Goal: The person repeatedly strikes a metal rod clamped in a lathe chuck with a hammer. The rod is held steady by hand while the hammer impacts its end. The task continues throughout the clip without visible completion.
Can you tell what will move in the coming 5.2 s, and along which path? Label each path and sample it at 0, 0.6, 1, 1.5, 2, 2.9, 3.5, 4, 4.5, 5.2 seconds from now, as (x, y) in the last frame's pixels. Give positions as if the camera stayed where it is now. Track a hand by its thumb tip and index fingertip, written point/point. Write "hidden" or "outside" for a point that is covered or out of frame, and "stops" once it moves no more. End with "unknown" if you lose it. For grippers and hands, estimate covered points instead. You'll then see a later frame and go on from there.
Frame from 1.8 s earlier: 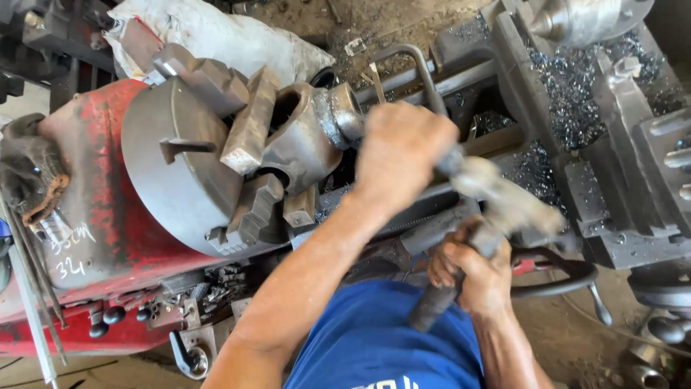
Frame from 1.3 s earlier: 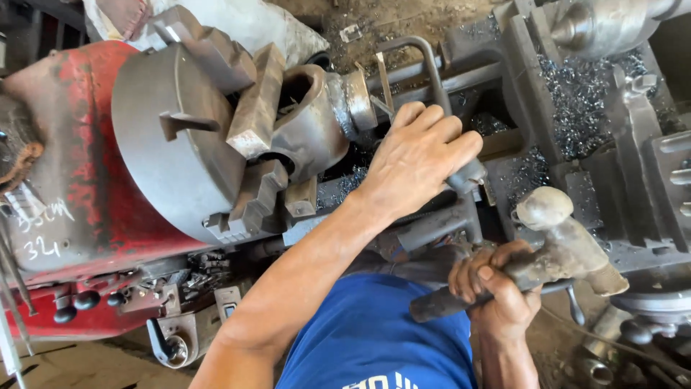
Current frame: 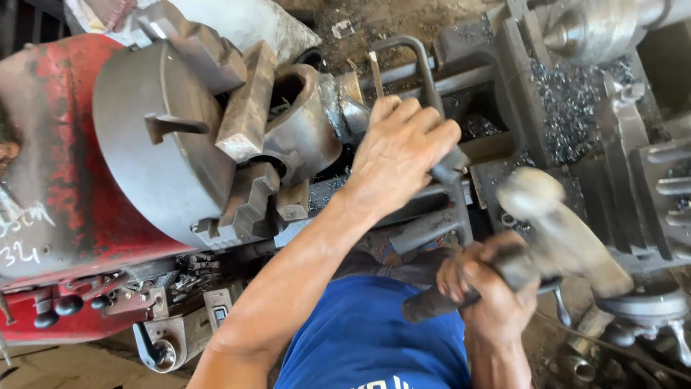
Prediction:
ball-peen hammer: (524, 265) (553, 284) (536, 300) (514, 280) (512, 292) (469, 278) (472, 271) (500, 296) (474, 284) (474, 290)
steel chisel with thick round handle: (446, 163) (448, 152) (445, 155) (447, 174) (436, 175) (419, 177) (417, 179) (432, 190) (420, 187) (415, 179)
left hand: (439, 153)/(445, 141) (423, 165)/(445, 134) (434, 163)/(447, 139) (429, 168)/(445, 156) (414, 165)/(430, 155) (403, 173)/(413, 165) (406, 168)/(415, 171) (413, 167)/(422, 178) (392, 182)/(413, 172) (391, 189)/(407, 166)
right hand: (462, 261)/(482, 257) (478, 276)/(498, 271) (470, 277)/(497, 273) (451, 271)/(469, 268) (454, 278)/(475, 278) (422, 272)/(438, 275) (423, 270)/(440, 269) (445, 285)/(462, 284) (424, 273)/(439, 276) (435, 270)/(446, 268)

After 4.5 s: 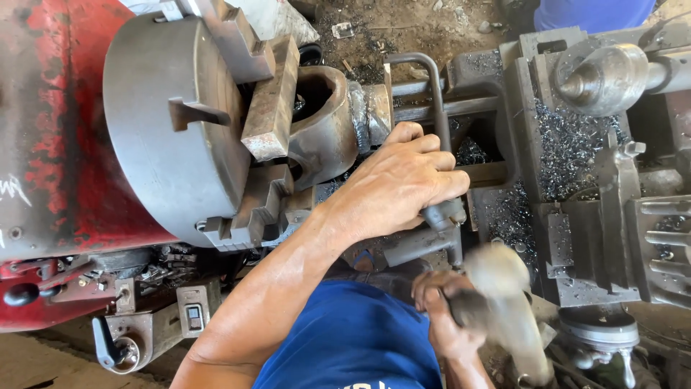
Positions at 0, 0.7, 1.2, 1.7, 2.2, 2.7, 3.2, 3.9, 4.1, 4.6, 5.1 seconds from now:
ball-peen hammer: (484, 311) (468, 311) (521, 333) (522, 325) (502, 330) (497, 306) (528, 299) (547, 298) (545, 295) (501, 287) (522, 321)
steel chisel with thick round handle: (442, 211) (438, 202) (472, 223) (442, 205) (436, 205) (432, 196) (448, 189) (456, 179) (450, 177) (444, 185) (436, 184)
left hand: (410, 201)/(439, 196) (408, 208)/(436, 190) (477, 179)/(491, 192) (412, 183)/(441, 184) (430, 188)/(437, 183) (419, 169)/(429, 175) (426, 161)/(445, 162) (445, 161)/(447, 153) (450, 150)/(446, 153) (452, 142)/(444, 159) (445, 153)/(439, 164)
right hand: (433, 295)/(449, 299) (431, 288)/(443, 288) (460, 315)/(477, 319) (460, 310)/(476, 315) (442, 299)/(460, 301) (443, 289)/(462, 291) (471, 286)/(488, 285) (472, 281)/(496, 300) (481, 298)/(482, 311) (462, 284)/(476, 289) (472, 303)/(464, 291)

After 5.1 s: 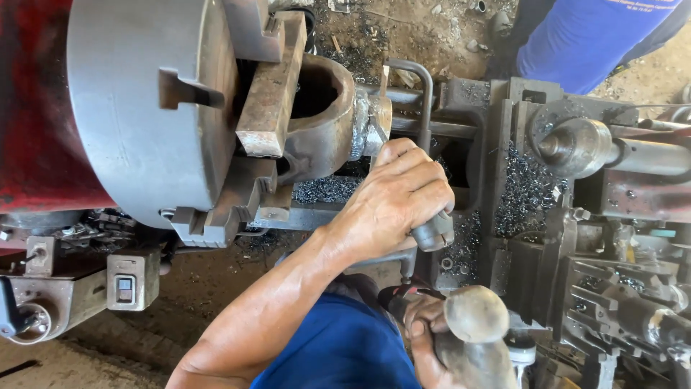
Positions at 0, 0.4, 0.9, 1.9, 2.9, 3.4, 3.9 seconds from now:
ball-peen hammer: (464, 351) (467, 356) (486, 357) (505, 346) (503, 369) (519, 363) (515, 360)
steel chisel with thick round handle: (431, 229) (428, 231) (441, 236) (448, 225) (452, 240) (456, 224) (451, 219)
left hand: (445, 201)/(439, 212) (450, 205)/(435, 214) (446, 203)/(449, 215) (431, 215)/(446, 199) (455, 216)/(453, 214) (430, 209)/(452, 200) (436, 206)/(449, 193)
right hand: (425, 328)/(419, 314) (416, 311)/(424, 321) (436, 331)/(447, 339) (449, 323)/(456, 329) (447, 341)/(454, 359) (456, 349)/(456, 357) (461, 337)/(456, 353)

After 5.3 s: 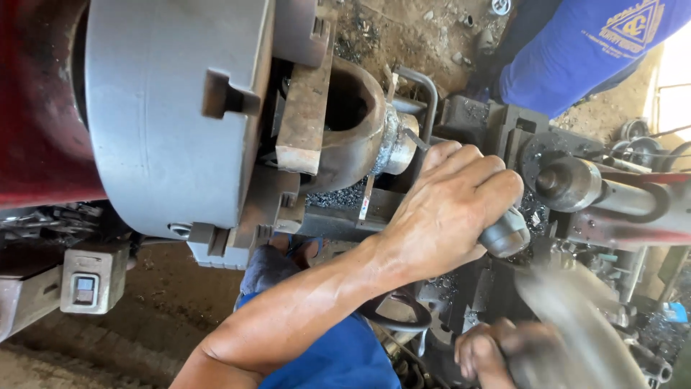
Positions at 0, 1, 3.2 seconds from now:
ball-peen hammer: (545, 357) (551, 378) (464, 372)
steel chisel with thick round handle: (501, 230) (485, 245) (455, 273)
left hand: (490, 214)/(501, 199) (468, 234)/(487, 216) (472, 245)/(464, 256)
right hand: (489, 353)/(505, 351) (484, 352)/(504, 355) (424, 345)/(442, 358)

